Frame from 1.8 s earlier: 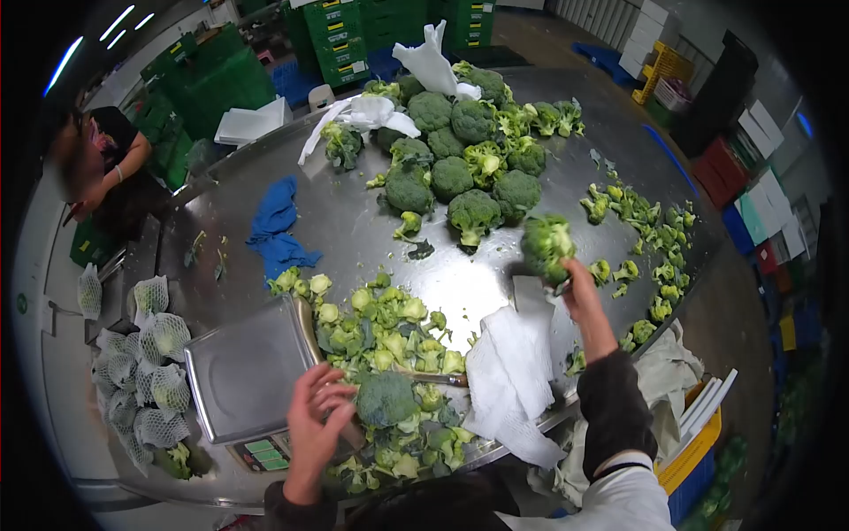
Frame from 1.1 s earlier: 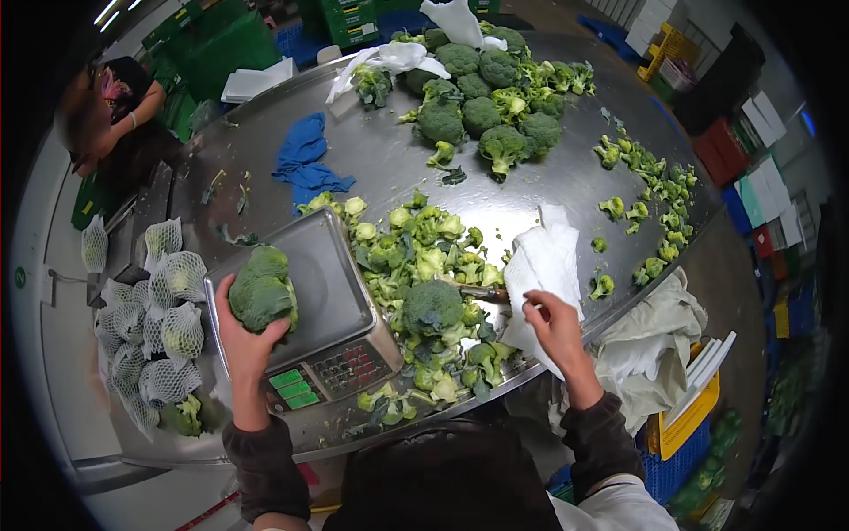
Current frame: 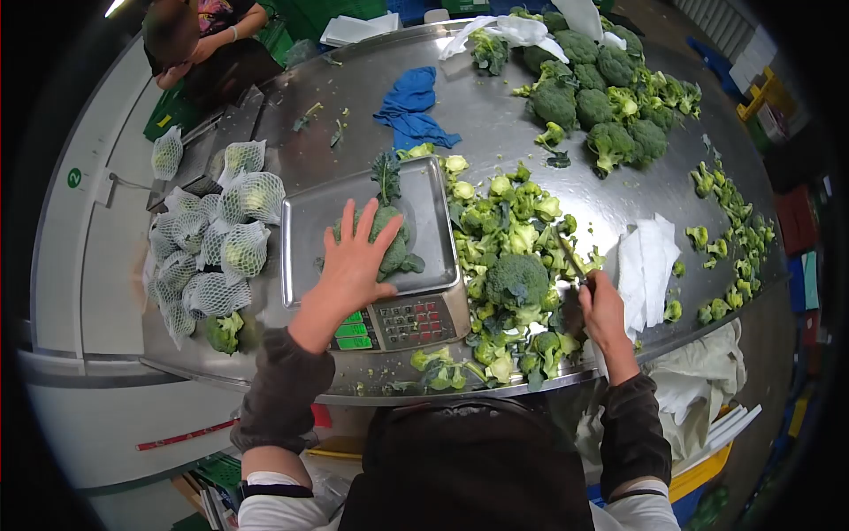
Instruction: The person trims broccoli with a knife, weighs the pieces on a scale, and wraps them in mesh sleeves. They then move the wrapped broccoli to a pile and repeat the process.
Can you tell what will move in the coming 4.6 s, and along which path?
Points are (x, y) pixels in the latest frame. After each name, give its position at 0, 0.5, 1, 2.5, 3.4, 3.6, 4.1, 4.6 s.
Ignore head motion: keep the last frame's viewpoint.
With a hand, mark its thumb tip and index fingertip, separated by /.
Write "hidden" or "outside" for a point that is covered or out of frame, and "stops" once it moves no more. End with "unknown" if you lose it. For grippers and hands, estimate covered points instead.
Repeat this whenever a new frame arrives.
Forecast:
broccoli head with leafy stalk: (382, 242) (363, 239) (447, 240) (488, 237) (544, 216) (536, 227) (493, 248) (485, 238)
curved knife with wooden handle: (577, 267) (565, 303) (553, 323) (516, 293) (573, 275) (619, 247) (601, 299) (576, 303)
left hand: (385, 288)/(394, 216) (335, 239)/(347, 211) (409, 222)/(419, 208) (453, 235)/(444, 211) (529, 218)/(491, 185) (502, 208)/(482, 190) (455, 205)/(485, 211) (435, 228)/(453, 204)
right hand: (584, 290)/(588, 279) (562, 314)/(564, 296) (544, 335)/(555, 323) (516, 319)/(534, 316) (539, 279)/(568, 246) (569, 277)/(589, 250) (580, 304)/(585, 303) (555, 326)/(566, 320)

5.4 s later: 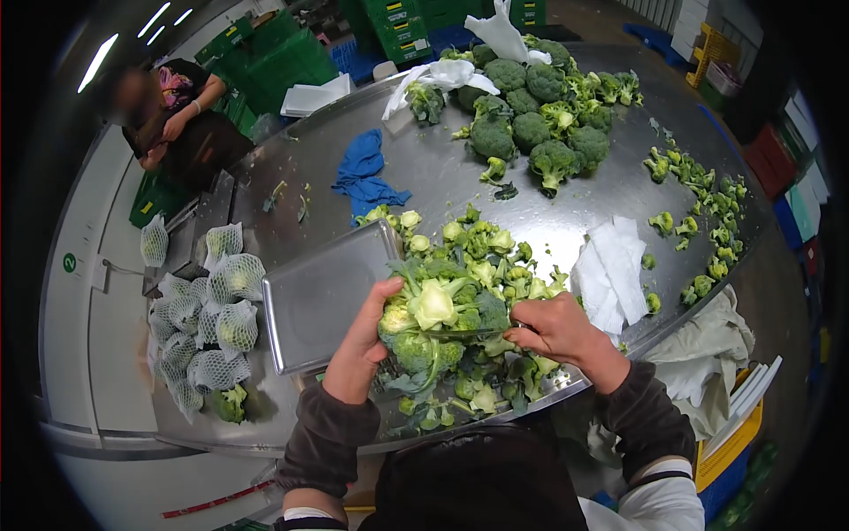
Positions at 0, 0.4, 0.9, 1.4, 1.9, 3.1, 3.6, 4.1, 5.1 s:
broccoli head with leafy stalk: (428, 313) (436, 318) (438, 305) (466, 271) (403, 238) (328, 309) stops
curved knife with wooden handle: (488, 333) (499, 338) (504, 327) (518, 283) (567, 246) (550, 292) stops
white foam mesh sleeve: (614, 271) (614, 271) (614, 271) (614, 271) (614, 271) (649, 239) (570, 305) (499, 328) (432, 368)
white foam mesh sleeve: hidden hidden hidden hidden hidden (653, 234) (579, 307) (608, 256) (589, 302)
left hand: (396, 278)/(428, 279) (407, 281)/(432, 282) (411, 267)/(436, 268) (438, 234)/(449, 240) (390, 234)/(383, 223) (469, 353)/(459, 324) (531, 298)/(542, 291) (498, 337)/(513, 318) (399, 325)/(439, 324)
right hand: (505, 339)/(529, 328) (505, 345)/(526, 336) (508, 333)/(522, 331) (535, 286)/(560, 320) (571, 267)/(572, 287) (655, 251)/(656, 242) (565, 318)/(568, 294) (619, 278)/(622, 268) (453, 301)/(449, 284)

